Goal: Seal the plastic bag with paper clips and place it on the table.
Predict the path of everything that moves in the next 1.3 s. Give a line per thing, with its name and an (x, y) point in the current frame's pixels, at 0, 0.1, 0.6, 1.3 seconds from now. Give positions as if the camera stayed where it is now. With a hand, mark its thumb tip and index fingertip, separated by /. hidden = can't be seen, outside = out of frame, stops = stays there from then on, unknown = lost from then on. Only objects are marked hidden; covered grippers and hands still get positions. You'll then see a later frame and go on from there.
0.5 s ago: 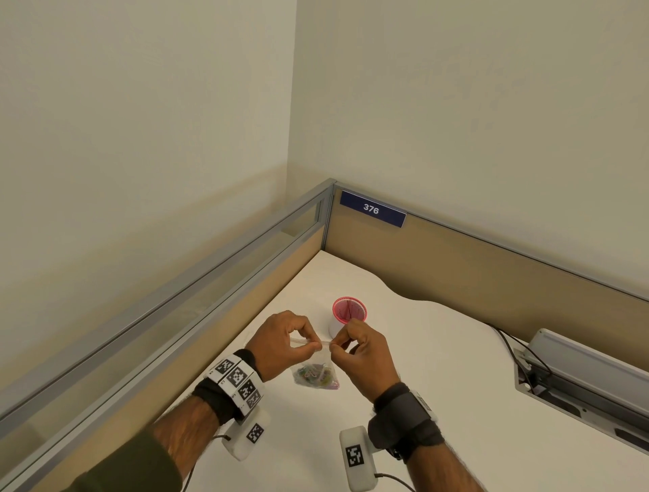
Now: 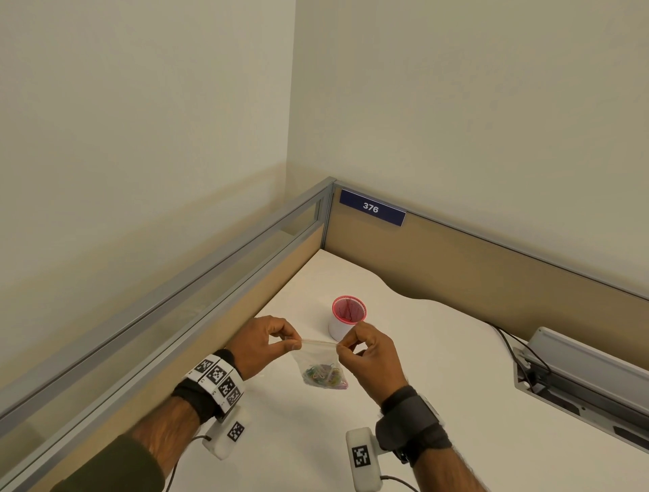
clear plastic bag of colored paper clips: (321, 367) (323, 368) (301, 347) (303, 339)
left hand: (298, 344)/(297, 343) (293, 343)/(291, 345) (283, 336)/(290, 356) (292, 330)/(295, 311)
right hand: (336, 347)/(342, 352) (339, 347)/(344, 351) (323, 339)/(323, 340) (301, 344)/(302, 338)

